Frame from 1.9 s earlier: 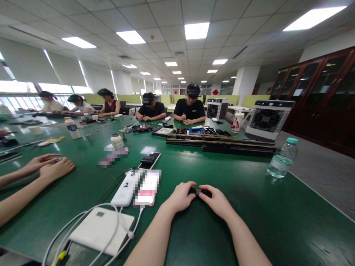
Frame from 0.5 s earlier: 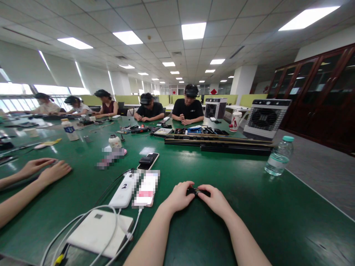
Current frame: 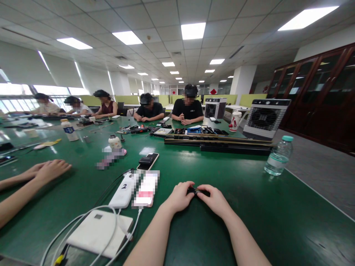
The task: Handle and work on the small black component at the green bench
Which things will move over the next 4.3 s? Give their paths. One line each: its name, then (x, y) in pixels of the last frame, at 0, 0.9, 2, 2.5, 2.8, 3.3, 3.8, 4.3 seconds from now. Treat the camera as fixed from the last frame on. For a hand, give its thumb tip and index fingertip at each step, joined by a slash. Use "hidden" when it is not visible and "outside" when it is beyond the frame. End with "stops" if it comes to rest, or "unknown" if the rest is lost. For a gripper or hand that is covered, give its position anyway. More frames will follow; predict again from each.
tiny metal clip piece: (196, 190) (196, 190) (196, 189) (196, 190) (196, 190) (197, 188) (207, 178) (209, 177)
right hand: (199, 193)/(196, 189) (199, 192)/(197, 188) (198, 192)/(196, 188) (198, 192)/(196, 188) (198, 192)/(196, 189) (199, 189)/(197, 186) (208, 180)/(206, 177) (210, 179)/(210, 174)

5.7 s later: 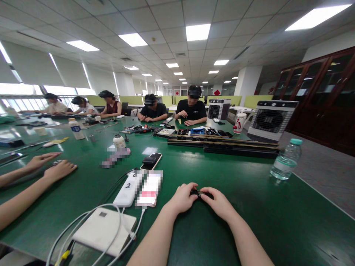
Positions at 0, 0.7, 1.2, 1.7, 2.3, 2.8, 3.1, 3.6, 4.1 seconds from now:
tiny metal clip piece: (200, 192) (199, 192) (200, 192) (201, 191) (200, 192) (200, 192) (200, 191) (200, 189) (201, 184)
left hand: (196, 196)/(198, 187) (196, 196)/(199, 188) (197, 195)/(199, 188) (197, 194)/(199, 187) (197, 195)/(199, 188) (197, 195)/(200, 187) (198, 195)/(200, 187) (196, 194)/(199, 185) (186, 174)/(196, 178)
right hand: (202, 195)/(199, 192) (201, 195)/(199, 192) (202, 195)/(199, 191) (202, 194)/(200, 191) (202, 194)/(200, 190) (202, 194)/(200, 189) (203, 194)/(200, 189) (203, 193)/(201, 188) (202, 188)/(201, 183)

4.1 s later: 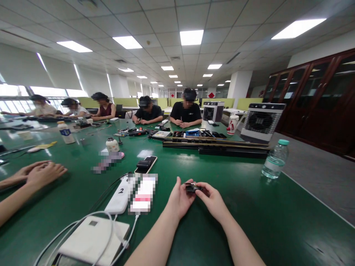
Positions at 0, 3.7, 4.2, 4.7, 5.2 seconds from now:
tiny metal clip piece: (195, 186) (193, 190) (200, 183) (212, 177) (209, 178)
right hand: (197, 190)/(195, 185) (194, 193)/(192, 189) (202, 185)/(201, 180) (212, 179)/(212, 174) (210, 181)/(209, 174)

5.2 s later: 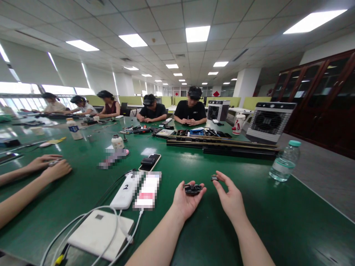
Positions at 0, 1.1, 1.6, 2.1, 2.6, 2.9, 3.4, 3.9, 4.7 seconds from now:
small black component: (192, 190) (193, 193) (193, 193) (195, 194) (196, 191) (200, 189) (198, 192) (198, 192) (195, 193)
tiny metal clip piece: (214, 178) (197, 190) (197, 193) (198, 192) (200, 189) (203, 187) (202, 190) (201, 190) (199, 192)
right hand: (215, 181)/(215, 174) (199, 193)/(195, 188) (198, 197)/(194, 192) (200, 197)/(196, 187) (202, 195)/(199, 184) (203, 192)/(202, 182) (203, 195)/(201, 184) (203, 195)/(200, 188) (201, 195)/(198, 190)

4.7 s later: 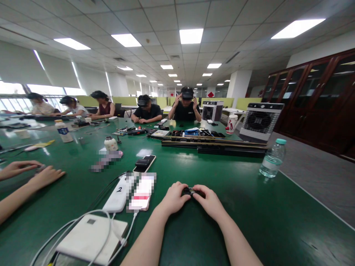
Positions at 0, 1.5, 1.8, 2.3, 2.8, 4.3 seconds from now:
tiny metal clip piece: (192, 191) (191, 193) (193, 191) (204, 180) (209, 177) (192, 192)
right hand: (194, 194)/(192, 189) (193, 195)/(190, 191) (194, 192)/(192, 188) (204, 182)/(204, 177) (210, 179)/(210, 173) (194, 196)/(190, 192)

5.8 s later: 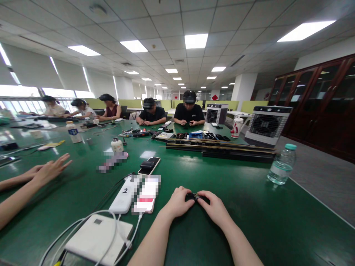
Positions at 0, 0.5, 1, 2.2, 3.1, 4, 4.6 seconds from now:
tiny metal clip piece: (197, 196) (197, 196) (198, 196) (212, 184) (200, 195) (196, 197) (197, 196)
right hand: (199, 199)/(196, 195) (200, 199)/(196, 195) (200, 199)/(196, 196) (213, 186)/(211, 180) (201, 197)/(197, 193) (199, 200)/(196, 196) (199, 200)/(196, 196)

